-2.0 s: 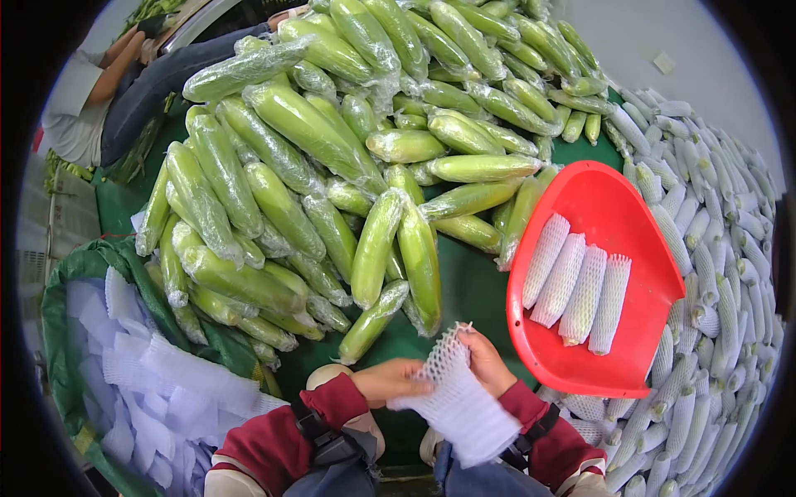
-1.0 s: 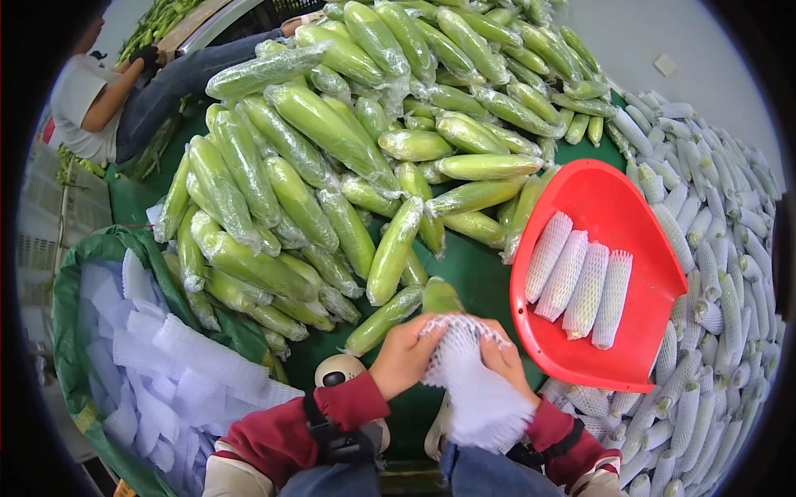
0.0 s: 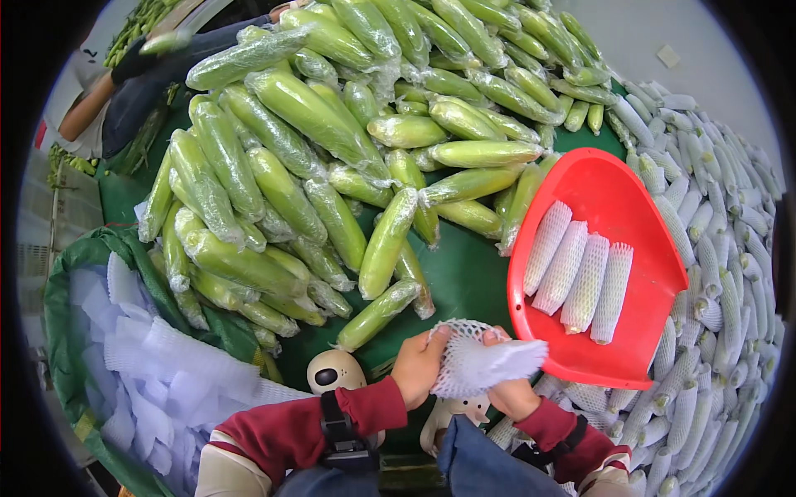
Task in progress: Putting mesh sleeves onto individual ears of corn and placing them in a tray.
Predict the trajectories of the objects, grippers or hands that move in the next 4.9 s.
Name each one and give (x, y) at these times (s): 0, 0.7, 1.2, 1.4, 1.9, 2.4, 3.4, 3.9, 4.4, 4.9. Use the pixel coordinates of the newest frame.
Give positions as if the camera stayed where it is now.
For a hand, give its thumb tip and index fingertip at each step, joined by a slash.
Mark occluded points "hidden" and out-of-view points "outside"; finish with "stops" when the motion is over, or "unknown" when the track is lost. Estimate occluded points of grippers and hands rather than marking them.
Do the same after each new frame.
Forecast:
white foam mesh sleeve: (483, 360) (453, 338) (556, 314) (579, 264) (552, 239) stops
white foam mesh sleeve: hidden hidden hidden hidden (409, 378) (376, 353) (410, 365) (591, 251) (574, 249) (574, 249)
white foam mesh sleeve: hidden hidden hidden hidden hidden hidden hidden hidden (389, 387) (375, 294)
plastic-wrapped ear of corn: (463, 354) (453, 332) (555, 321) (578, 270) (552, 239) stops
plastic-wrapped ear of corn: (378, 316) (378, 316) (378, 316) (378, 316) (378, 316) (378, 316) (411, 371) (591, 253) (574, 249) (574, 249)
plastic-wrapped ear of corn: (388, 241) (388, 241) (388, 241) (388, 241) (388, 241) (388, 241) (388, 241) (388, 241) (388, 241) (383, 224)
left hand: (446, 329)/(462, 340) (432, 331)/(446, 326) (239, 376)/(256, 361) (236, 352)/(254, 342) (388, 313)/(385, 307) (344, 350)/(351, 334) (392, 317)/(397, 304) (217, 318)/(226, 292) (384, 298)/(374, 291) (371, 289)/(369, 271)
right hand: (491, 332)/(482, 343) (466, 319)/(463, 319) (569, 315)/(556, 281) (576, 264)/(591, 237) (404, 318)/(392, 296) (391, 362)/(379, 346) (416, 316)/(406, 305) (589, 271)/(600, 235) (398, 326)/(387, 320) (398, 290)/(398, 259)

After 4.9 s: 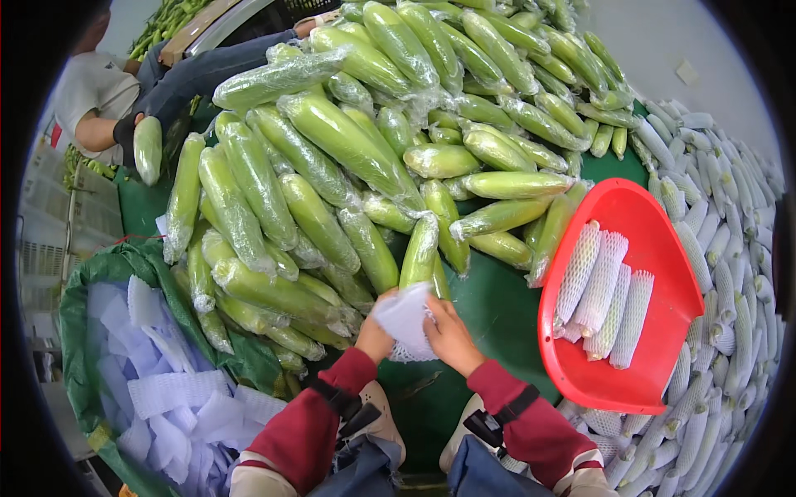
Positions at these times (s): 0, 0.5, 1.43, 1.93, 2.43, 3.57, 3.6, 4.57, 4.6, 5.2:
white foam mesh sleeve: (408, 323) (443, 348) (469, 334) (611, 352) (625, 303) stops
white foam mesh sleeve: hidden hidden hidden hidden (431, 342) (458, 333) (451, 331) (453, 391) (460, 394) (651, 322)
plastic-wrapped ear of corn: (419, 256) (424, 344) (473, 331) (611, 353) (625, 303) stops
plastic-wrapped ear of corn: (442, 278) (442, 278) (442, 278) (442, 278) (442, 278) (442, 278) (432, 276) (455, 389) (464, 392) (651, 322)
left hand: (403, 318)/(402, 299) (403, 328)/(415, 327) (422, 337)/(444, 348) (306, 423)/(323, 405) (405, 339)/(400, 270) (425, 328)/(429, 308) (426, 326)/(429, 305) (416, 359)/(419, 326) (400, 364)/(404, 329) (392, 326)/(389, 313)
right hand: (431, 320)/(432, 290) (443, 342)/(438, 333) (465, 331)/(455, 319) (627, 324)/(600, 303) (537, 351)/(549, 278) (464, 342)/(463, 326) (460, 339)/(457, 326) (463, 370)/(455, 354) (475, 378)/(469, 358) (632, 324)/(644, 293)

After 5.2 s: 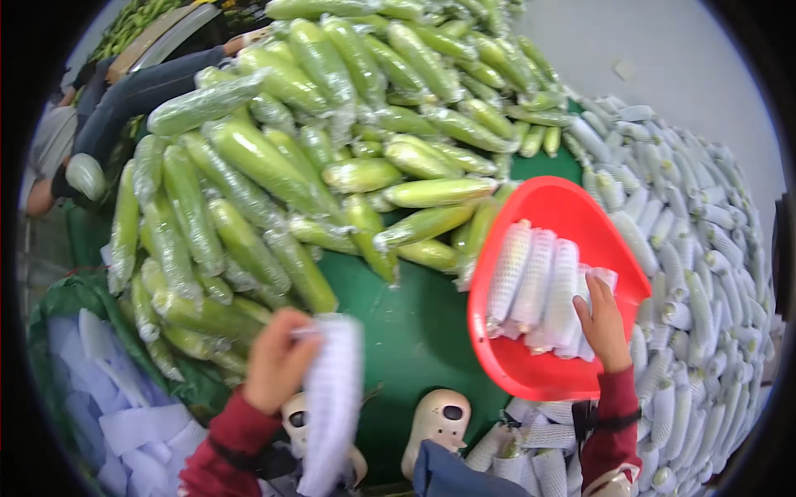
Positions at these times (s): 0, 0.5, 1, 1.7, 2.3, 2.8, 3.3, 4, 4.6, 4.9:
white foam mesh sleeve: (331, 400) (348, 377) (336, 323) (374, 390) (527, 272) (513, 258) stops
white foam mesh sleeve: hidden hidden hidden hidden hidden (228, 429) (320, 444) (329, 389) (362, 345) (388, 347)
plastic-wrapped ear of corn: (301, 271) (301, 271) (298, 265) (373, 396) (526, 273) (513, 258) stops
plastic-wrapped ear of corn: hidden hidden (262, 350) (262, 350) (262, 350) (262, 350) (262, 350) (317, 365) (364, 341) (391, 349)
left hand: (318, 344)/(313, 331) (357, 380)/(361, 372) (314, 327)/(310, 290) (355, 346)/(367, 341) (214, 421)/(214, 407) (223, 428)/(222, 420) (261, 377)/(259, 374) (294, 376)/(301, 365) (339, 346)/(343, 332) (352, 339)/(351, 325)
right hand: (574, 313)/(582, 281) (391, 339)/(385, 343) (349, 326)/(335, 297) (381, 342)/(381, 332) (533, 286)/(543, 248) (337, 441)/(313, 407) (287, 403)/(278, 375) (336, 355)/(325, 351) (381, 330)/(372, 330) (399, 328)/(391, 327)

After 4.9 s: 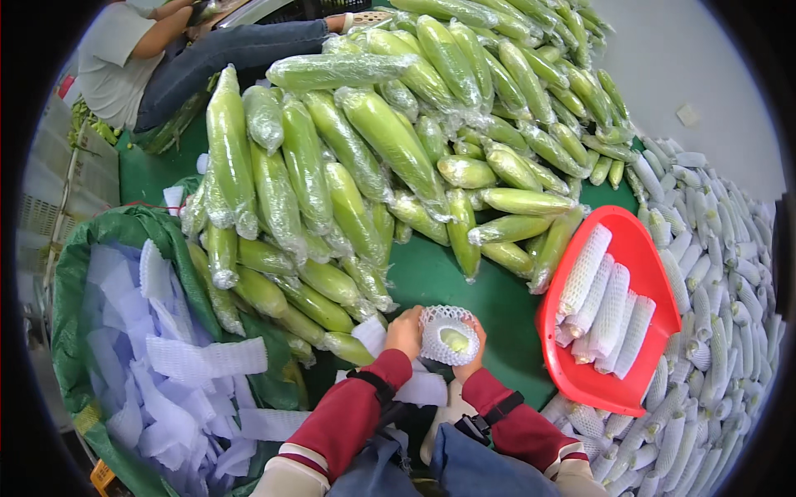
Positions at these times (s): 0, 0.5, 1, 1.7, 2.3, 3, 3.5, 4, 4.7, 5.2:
white foam mesh sleeve: (448, 335) (452, 338) (590, 321) (605, 280) stops
white foam mesh sleeve: (371, 335) (371, 335) (386, 369) (446, 398) (410, 411) (416, 354) (473, 345) (438, 346) (644, 316) (626, 325)
white foam mesh sleeve: (420, 389) (420, 389) (420, 389) (420, 389) (420, 389) (420, 389) (420, 389) (420, 389) (421, 391) (457, 358)
plastic-wrapped ear of corn: (451, 338) (462, 339) (590, 326) (605, 280) stops
plastic-wrapped ear of corn: (348, 348) (348, 348) (348, 348) (348, 348) (348, 348) (417, 373) (456, 348) (440, 355) (644, 316) (626, 325)
left hand: (416, 322)/(418, 309) (424, 318)/(429, 323) (367, 370)/(366, 343) (390, 319)/(382, 314) (378, 390)/(386, 379) (391, 353)/(395, 351) (436, 332)/(442, 331) (427, 320)/(431, 320) (430, 397)/(434, 354) (459, 351)/(459, 287)
right hand: (463, 319)/(456, 318) (455, 318)/(450, 309) (594, 329)/(613, 281) (408, 342)/(396, 319) (395, 347)/(389, 354) (430, 346)/(414, 344) (466, 338)/(462, 331) (456, 317)/(449, 311) (643, 324)/(663, 294) (538, 356)/(547, 278)

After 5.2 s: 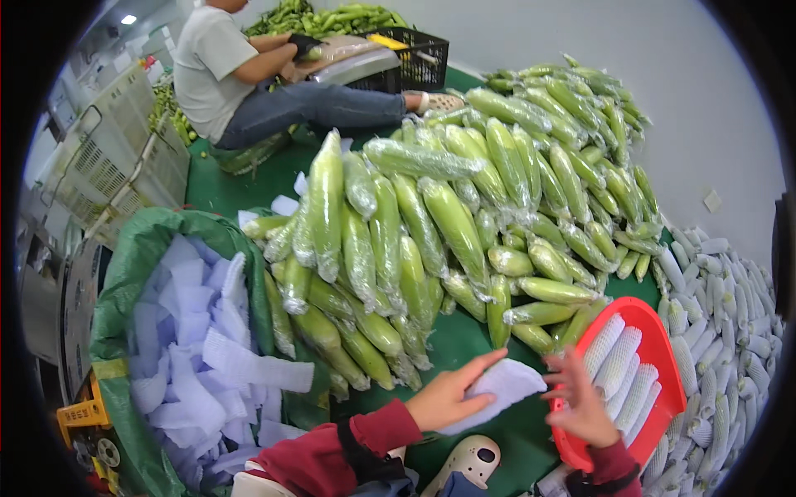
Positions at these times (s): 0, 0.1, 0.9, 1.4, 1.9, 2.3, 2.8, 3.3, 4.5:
white foam mesh sleeve: (495, 391) (479, 404) (513, 395) (501, 395) (469, 430) (467, 424) (449, 417) (450, 403) (430, 394)
plastic-wrapped ear of corn: hidden hidden hidden hidden (395, 363) (395, 363) (395, 363) (443, 386) (430, 388)
large plastic-wrapped ear of corn: (326, 203) (326, 203) (337, 203) (430, 331) stops
plastic-wrapped ear of corn: (359, 185) (359, 185) (359, 185) (408, 306) (441, 303) stops
left hand: (491, 399)/(500, 349) (489, 396)/(491, 341) (349, 200)/(338, 174) (440, 344)/(470, 318) (466, 398)/(474, 375) (457, 394)/(452, 383) (420, 420)/(425, 414) (425, 391)/(439, 368) (427, 392)/(433, 388)
right hand: (553, 412)/(570, 352) (508, 401)/(517, 357) (532, 372)/(529, 350) (536, 374)/(537, 351) (468, 401)/(475, 361) (463, 407)/(457, 384) (445, 414)/(435, 408) (456, 391)/(453, 376) (451, 389)/(446, 388)

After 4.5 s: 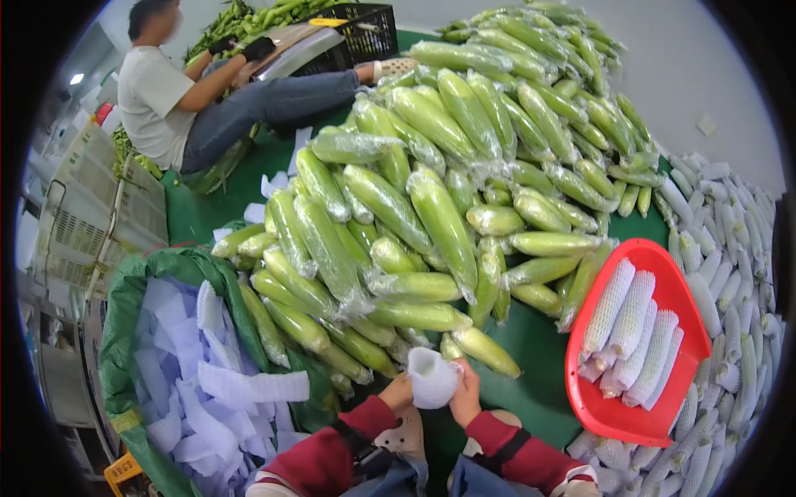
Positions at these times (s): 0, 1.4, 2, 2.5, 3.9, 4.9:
white foam mesh sleeve: (432, 378) (616, 404) stops
white foam mesh sleeve: hidden (331, 453) (475, 438) (486, 426) (472, 399) (444, 379)
plastic-wrapped ear of corn: (429, 373) (616, 404) stops
plastic-wrapped ear of corn: (451, 349) (451, 349) (451, 349) (451, 349) (468, 378) (441, 379)
left hand: (427, 377)/(433, 371) (309, 388)/(316, 369) (456, 383)/(450, 383) (452, 409)/(462, 405) (451, 356)/(456, 367) (433, 361)/(437, 365)
right hand: (449, 370)/(445, 370) (520, 433)/(515, 422) (463, 396)/(454, 376) (473, 433)/(468, 412) (496, 363)/(496, 367) (470, 358)/(469, 363)

